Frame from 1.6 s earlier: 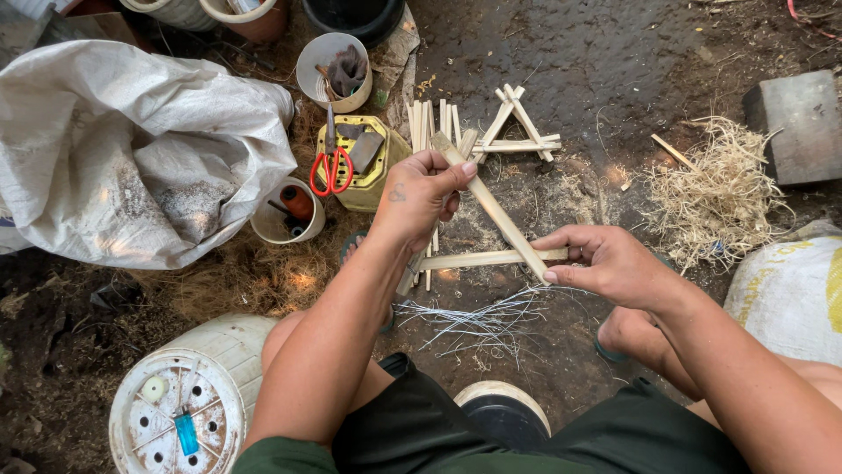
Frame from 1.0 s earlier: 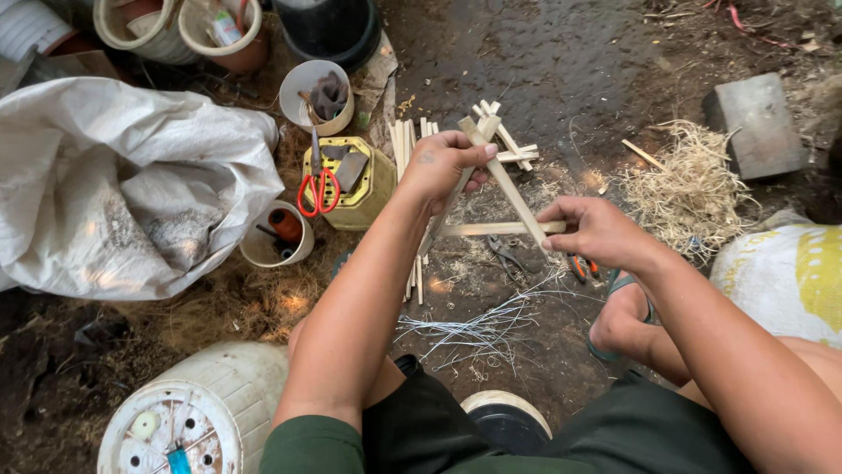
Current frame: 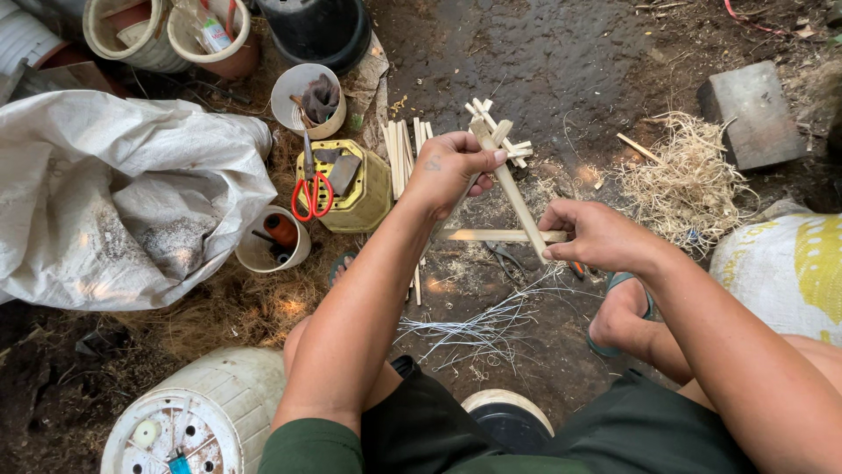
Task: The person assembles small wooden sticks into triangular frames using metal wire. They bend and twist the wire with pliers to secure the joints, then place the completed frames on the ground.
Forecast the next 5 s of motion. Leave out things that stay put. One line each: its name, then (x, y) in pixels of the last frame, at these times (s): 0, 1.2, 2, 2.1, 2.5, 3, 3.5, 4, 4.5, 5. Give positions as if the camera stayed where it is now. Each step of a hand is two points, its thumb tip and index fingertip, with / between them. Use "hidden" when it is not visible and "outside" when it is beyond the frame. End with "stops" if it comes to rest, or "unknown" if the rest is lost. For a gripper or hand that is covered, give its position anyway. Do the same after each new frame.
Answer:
triangular wooden stick frame: (513, 198) (512, 201) (511, 203) (511, 203) (510, 206) (515, 240) (528, 275) stops
left hand: (504, 154)/(496, 158) (501, 158)/(493, 162) (500, 160)/(494, 163) (501, 160)/(495, 164) (503, 163)/(496, 170) (517, 205)/(509, 204) (538, 245)/(527, 237) (536, 237)/(528, 243) stops
right hand: (544, 256)/(542, 237) (544, 258)/(542, 242) (542, 261)/(540, 243) (539, 262)/(537, 241) (538, 267)/(537, 245) (553, 210)/(542, 201) (532, 227)/(530, 223) (537, 226)/(532, 208) (549, 232)/(523, 190) (550, 228)/(524, 188)

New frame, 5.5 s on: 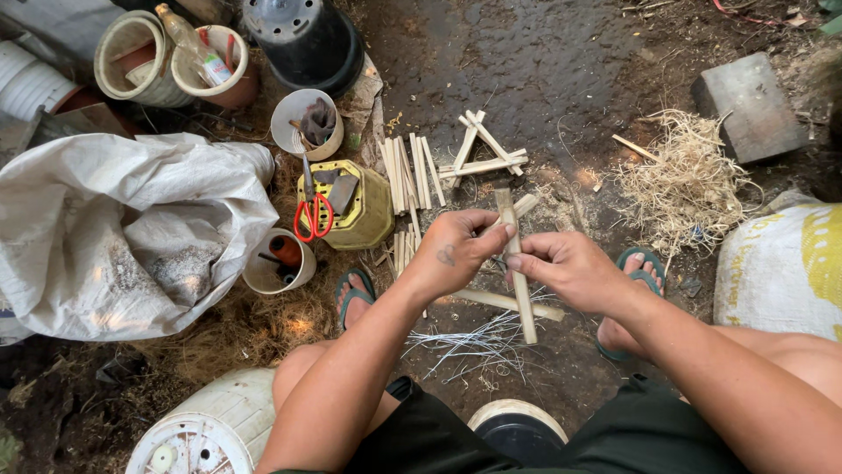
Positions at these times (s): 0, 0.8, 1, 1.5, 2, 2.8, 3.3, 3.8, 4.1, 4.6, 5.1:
triangular wooden stick frame: (520, 283) (524, 284) (525, 283) (530, 286) (452, 247) (466, 257) (469, 281) (491, 291) stops
left hand: (508, 229)/(506, 233) (508, 230)/(508, 233) (510, 232)/(507, 236) (516, 234)/(513, 237) (437, 226)/(437, 229) (463, 238)/(455, 238) (474, 250)/(459, 231) (488, 250)/(478, 233) (484, 258)/(474, 242) stops
right hand: (513, 265)/(509, 275) (514, 259)/(510, 272) (514, 260)/(511, 274) (514, 265)/(509, 273) (574, 226)/(572, 223) (525, 244)/(530, 245) (518, 190)/(511, 185) (528, 235)/(513, 230) (520, 239)/(507, 238) stops

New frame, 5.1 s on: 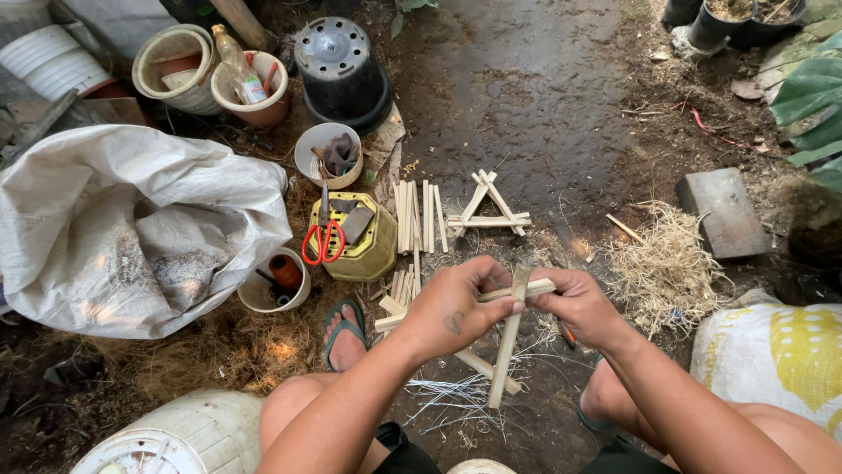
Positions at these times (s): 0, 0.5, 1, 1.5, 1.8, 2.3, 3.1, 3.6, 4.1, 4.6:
triangular wooden stick frame: (508, 338) (507, 337) (493, 319) (495, 325) (492, 331) (506, 397) (494, 380) (485, 356) (485, 364) (495, 412)
thin metal wire piece: hidden hidden (509, 287) (512, 280) (522, 308) (555, 346) (508, 327) (505, 337) (523, 344) (535, 370)
left hand: (519, 307)/(503, 287) (518, 309)/(502, 299) (503, 284)/(487, 280) (501, 285)/(488, 281) (508, 298)/(494, 290) (536, 368)/(525, 358) (516, 342)/(500, 336) (502, 321)/(485, 313) (512, 340)/(497, 332) (529, 384)/(520, 378)
right hand: (532, 296)/(522, 295) (532, 293)/(521, 290) (527, 298)/(515, 290) (535, 298)/(515, 279) (547, 323)/(538, 315) (548, 319)/(536, 313) (512, 323)/(506, 325) (524, 345)/(513, 346) (548, 372)/(543, 366) (561, 367)/(543, 351)

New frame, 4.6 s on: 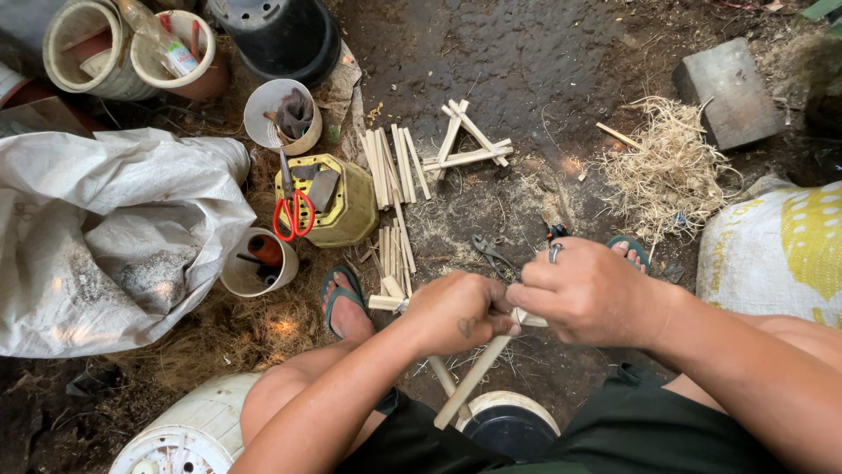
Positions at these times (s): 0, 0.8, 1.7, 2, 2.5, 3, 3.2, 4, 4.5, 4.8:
triangular wooden stick frame: (483, 362) (500, 382) (488, 351) (472, 333) (459, 337) (458, 389) (469, 393) (499, 377) (499, 341) (506, 317)
thin metal wire piece: (513, 316) (528, 332) (509, 305) (490, 288) (494, 296) (504, 346) (513, 350) (526, 338) (510, 288) (512, 273)
left hand: (513, 329)/(504, 324) (529, 356)/(510, 332) (506, 324)/(491, 308) (488, 297)/(478, 285) (485, 303)/(469, 301) (499, 353)/(487, 340) (507, 363)/(498, 348) (523, 352)/(503, 321) (513, 300)/(506, 283) (515, 288)/(508, 267)
right hand: (540, 308)/(518, 296) (511, 284)/(512, 280) (518, 283)/(507, 285) (514, 298)/(506, 303) (518, 323)/(515, 317) (530, 334)/(522, 328) (531, 334)/(528, 332) (520, 323)/(508, 327) (521, 295)/(514, 290) (527, 282)/(513, 279)

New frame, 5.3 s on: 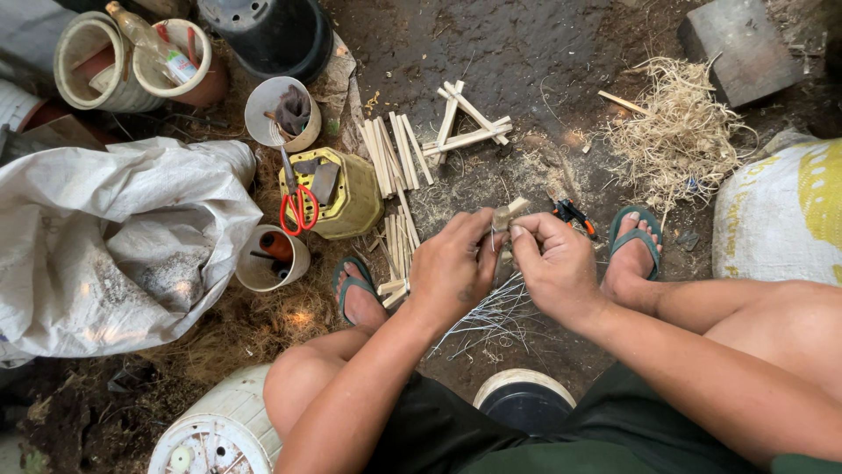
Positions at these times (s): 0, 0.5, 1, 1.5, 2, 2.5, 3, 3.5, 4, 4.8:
triangular wooden stick frame: (497, 244) (480, 221) (483, 210) (480, 212) (485, 247) (491, 254) (488, 256) (483, 220) (478, 210) (485, 207)
thin metal wire piece: (499, 233) (480, 219) (483, 216) (481, 213) (484, 217) (484, 221) (482, 221) (479, 224) (476, 213) (488, 212)
left hand: (498, 238)/(496, 212) (479, 224)/(475, 198) (479, 219)/(473, 200) (479, 218)/(469, 202) (480, 223)/(475, 203) (486, 225)/(479, 219) (481, 226)/(480, 220) (483, 231)/(480, 217) (478, 220)/(470, 208) (476, 222)/(472, 204)
right hand: (516, 234)/(507, 234) (483, 230)/(489, 214) (492, 220)/(500, 225) (497, 212)/(493, 201) (500, 218)/(492, 198) (504, 226)/(495, 213) (507, 235)/(494, 223) (497, 231)/(486, 224) (492, 214)/(491, 210) (501, 210)/(504, 220)

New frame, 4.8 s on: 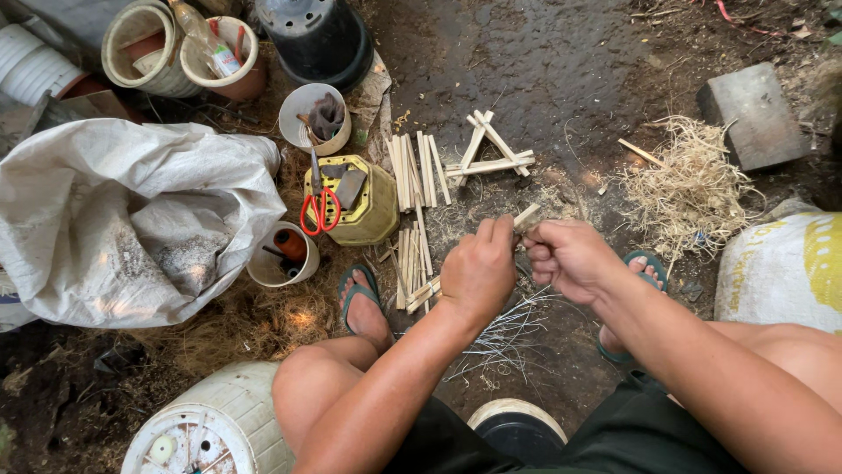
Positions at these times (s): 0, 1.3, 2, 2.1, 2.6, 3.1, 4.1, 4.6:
triangular wooden stick frame: (517, 226) (492, 252) (479, 228) (477, 222) (437, 200) (445, 178) (463, 202) (462, 220)
thin metal wire piece: (518, 233) hidden (435, 203) (433, 201) (437, 202) (447, 202) (472, 204) hidden
gray metal pliers: hidden (514, 275) (514, 275) (514, 275) (511, 284) (565, 205) (532, 256) (523, 286)
left hand: (508, 240)/(507, 221) (486, 226)/(483, 222) (442, 206)/(449, 201) (442, 205)/(447, 198) (445, 201)/(442, 190) (463, 171)/(460, 162) (483, 239)/(481, 190) (473, 233)/(476, 207)
right hand: (531, 232)/(533, 242) (544, 250)/(546, 236) (522, 293)/(528, 287) (525, 304)/(526, 302) (521, 299)/(523, 289) (584, 239)/(568, 215) (557, 297)/(516, 255) (559, 324)/(524, 262)

